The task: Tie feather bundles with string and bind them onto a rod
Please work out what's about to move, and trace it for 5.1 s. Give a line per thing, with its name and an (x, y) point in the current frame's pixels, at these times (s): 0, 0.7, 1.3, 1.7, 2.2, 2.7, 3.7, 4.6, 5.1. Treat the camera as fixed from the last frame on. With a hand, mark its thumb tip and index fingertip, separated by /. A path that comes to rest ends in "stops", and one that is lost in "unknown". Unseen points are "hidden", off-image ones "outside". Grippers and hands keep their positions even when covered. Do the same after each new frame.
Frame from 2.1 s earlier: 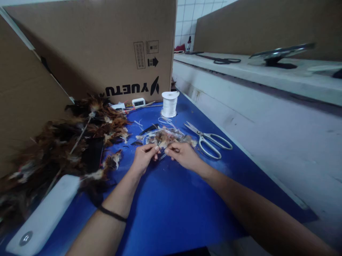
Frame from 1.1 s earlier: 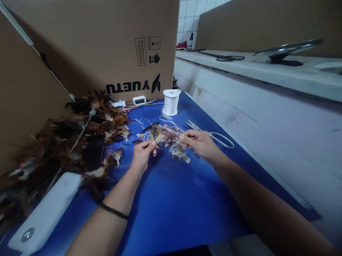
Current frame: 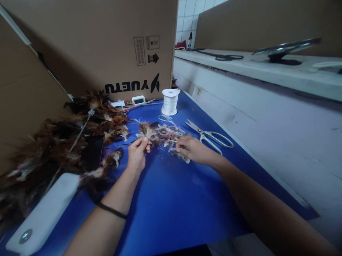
small brown and cream feather bundle: (147, 132) (141, 130) (141, 130) (142, 130) (139, 129) (149, 132) (159, 141) (155, 135) (151, 131)
left hand: (149, 139)/(150, 141) (144, 137)/(144, 139) (144, 137)/(144, 139) (145, 136)/(144, 138) (143, 136)/(143, 137) (149, 138)/(151, 141) (158, 145)/(161, 150) (155, 142)/(156, 146) (152, 140)/(153, 144)
right hand: (179, 149)/(177, 152) (170, 130)/(166, 134) (180, 148)/(173, 144) (158, 139)/(155, 140) (152, 143)/(151, 145) (165, 136)/(163, 134) (166, 143)/(166, 145) (190, 136)/(186, 135) (188, 140)/(185, 143)

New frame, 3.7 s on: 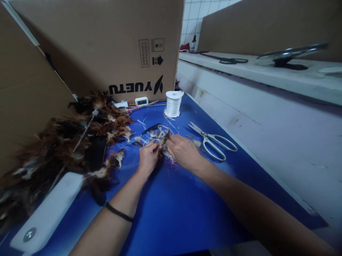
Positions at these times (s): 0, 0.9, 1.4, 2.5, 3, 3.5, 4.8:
small brown and cream feather bundle: (163, 142) (159, 136) (155, 133) (153, 133) (170, 146) (176, 151) (171, 144)
left hand: (162, 147)/(165, 152) (158, 143)/(160, 148) (156, 141)/(157, 146) (155, 142)/(156, 144) (166, 149)/(166, 155) (170, 153)/(168, 160) (166, 149)/(167, 155)
right hand: (170, 145)/(169, 147) (194, 138)/(190, 137) (192, 143)/(188, 145) (189, 137)/(188, 140) (185, 144)/(180, 144) (183, 153)/(178, 155) (190, 133)/(188, 132)

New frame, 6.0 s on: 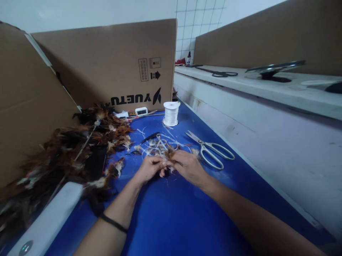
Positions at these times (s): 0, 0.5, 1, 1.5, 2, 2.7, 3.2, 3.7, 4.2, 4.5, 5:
small brown and cream feather bundle: (169, 156) (169, 157) (164, 153) (147, 141) (147, 142) (140, 139) (144, 142) (146, 142) (160, 147) (152, 144) (145, 141)
left hand: (169, 163)/(167, 169) (168, 164)/(167, 170) (163, 161)/(164, 165) (153, 151)/(153, 151) (152, 151)/(152, 151) (146, 148)/(146, 148) (150, 149)/(150, 149) (152, 150)/(152, 151) (163, 157)/(165, 157) (156, 153)/(158, 154) (150, 151)/(152, 150)
right hand: (170, 161)/(171, 166) (174, 158)/(174, 161) (193, 144)/(189, 141) (190, 148)/(189, 151) (188, 149)/(188, 146) (175, 162)/(172, 162) (162, 166)/(162, 167) (177, 150)/(177, 154) (172, 161)/(172, 165) (183, 148)/(181, 148) (200, 136)/(197, 134)

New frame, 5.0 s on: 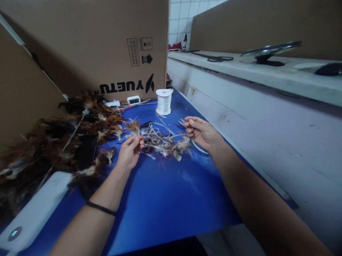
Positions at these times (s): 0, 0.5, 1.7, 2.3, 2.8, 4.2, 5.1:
small brown and cream feather bundle: (134, 129) (131, 128) (154, 138) (154, 137) (154, 137) (158, 141) (157, 140)
left hand: (140, 138)/(142, 138) (138, 137)/(139, 137) (157, 147)/(158, 149) (156, 147)/(160, 148) (156, 147)/(159, 149) (158, 149)/(161, 152) (157, 149)/(161, 151)
right hand: (189, 122)/(187, 120) (196, 123)/(196, 113) (169, 137)/(165, 137) (171, 137)/(167, 141) (172, 147)/(165, 136) (166, 144)/(165, 144) (166, 150)/(160, 142)

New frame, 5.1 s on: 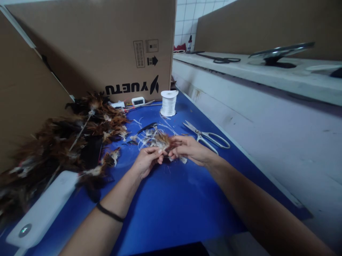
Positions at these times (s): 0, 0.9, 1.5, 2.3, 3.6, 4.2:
small brown and cream feather bundle: (162, 142) (149, 135) (162, 140) (163, 141) (162, 140) (166, 148)
left hand: (163, 151)/(166, 154) (152, 143)/(154, 143) (163, 148)/(165, 152) (163, 149)/(164, 152) (162, 148)/(163, 151) (164, 156)/(168, 161)
right hand: (172, 153)/(166, 144) (179, 138)/(179, 142) (174, 144)/(173, 147) (166, 156)/(163, 150) (172, 147)/(171, 154) (176, 150)/(176, 153)

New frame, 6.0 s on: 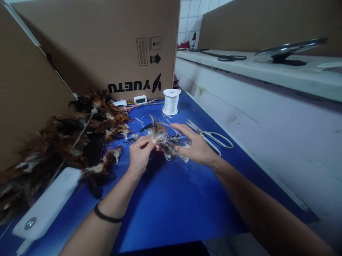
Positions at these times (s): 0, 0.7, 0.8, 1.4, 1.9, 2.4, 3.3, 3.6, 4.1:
small brown and cream feather bundle: hidden (163, 137) (162, 136) (156, 133) (167, 138) (159, 135) (167, 138) (168, 145) (168, 140)
right hand: (177, 146)/(170, 127) (177, 138)/(176, 142) (179, 136)/(177, 139) (190, 136)/(183, 121) (170, 145)/(167, 148) (169, 148)/(164, 152) (168, 151)/(168, 155) (173, 148)/(171, 153) (167, 150)/(168, 156)

